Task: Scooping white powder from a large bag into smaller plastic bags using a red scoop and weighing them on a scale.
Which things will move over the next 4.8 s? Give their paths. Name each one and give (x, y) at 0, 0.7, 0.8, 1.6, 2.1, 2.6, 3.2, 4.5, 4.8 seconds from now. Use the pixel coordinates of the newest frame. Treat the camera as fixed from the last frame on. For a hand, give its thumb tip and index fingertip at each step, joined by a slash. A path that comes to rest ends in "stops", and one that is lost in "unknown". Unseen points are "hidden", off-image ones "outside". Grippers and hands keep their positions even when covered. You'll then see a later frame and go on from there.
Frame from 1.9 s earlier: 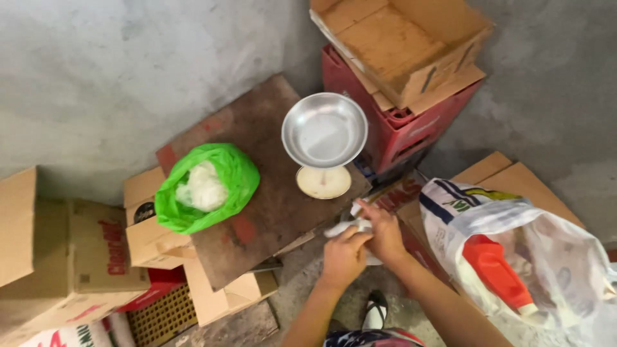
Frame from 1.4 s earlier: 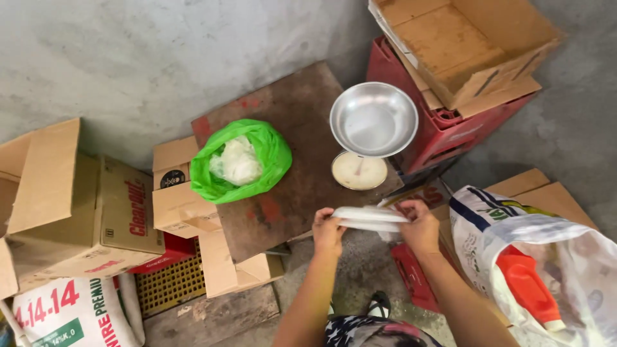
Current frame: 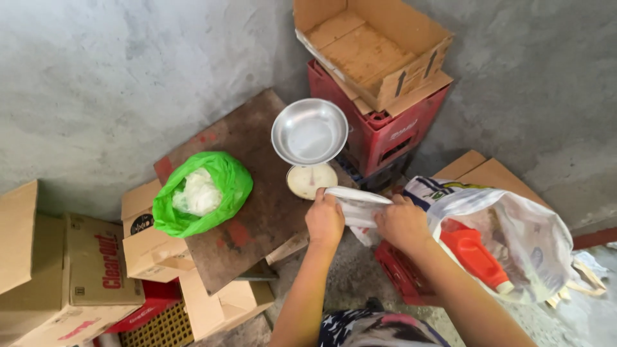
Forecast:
small translucent plastic bag: (359, 207) (324, 147) (319, 138) (315, 141) (312, 135) stops
red plastic scoop: (473, 254) (473, 254) (473, 254) (473, 254) (473, 254) (473, 254) (457, 245) (453, 262) (459, 250)
large white printed sack: (494, 239) (494, 239) (494, 239) (494, 239) (494, 239) (494, 239) (474, 235) (463, 228) (469, 228)
left hand: (338, 206)/(332, 198) (305, 148)/(296, 144) (293, 151)/(296, 146) (287, 145)/(290, 130) (291, 135)/(293, 121) (393, 174)/(399, 162) (438, 201)/(436, 194) (431, 210)/(427, 207) (430, 203)/(428, 199)
right hand: (379, 218)/(388, 218) (351, 152)/(348, 138) (342, 146)/(337, 130) (336, 138)/(328, 131) (325, 140)/(314, 131) (454, 207)/(452, 195) (468, 250)/(480, 244) (461, 261)/(470, 266) (467, 250)/(476, 259)

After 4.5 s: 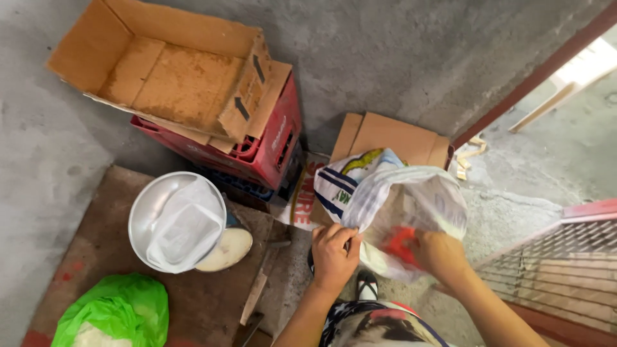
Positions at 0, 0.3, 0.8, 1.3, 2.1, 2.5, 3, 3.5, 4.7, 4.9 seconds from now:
red plastic scoop: (403, 245) (402, 233) (386, 224) (405, 235) (346, 263) (212, 250) (180, 232) (355, 220) (406, 218) (396, 212)
large white printed sack: (393, 212) (398, 211) (399, 213) (403, 216) (410, 222) (410, 222) (410, 222) (410, 222) (397, 218) (396, 215)
left hand: (360, 235)/(355, 234) (355, 229)/(350, 227) (366, 232)/(361, 229) (368, 240)/(362, 228) (222, 274)/(208, 262) (184, 259)/(170, 241) (156, 255)/(148, 235) (200, 266)/(190, 256) (354, 241)/(351, 233) (353, 239)/(351, 230)
right hand: (409, 244)/(418, 241) (408, 233)/(419, 235) (391, 229)/(401, 229) (418, 239)/(425, 235) (375, 270)/(382, 254) (213, 253)/(234, 238) (183, 239)/(206, 225) (386, 204)/(384, 218) (410, 213)/(419, 214) (403, 216)/(409, 214)

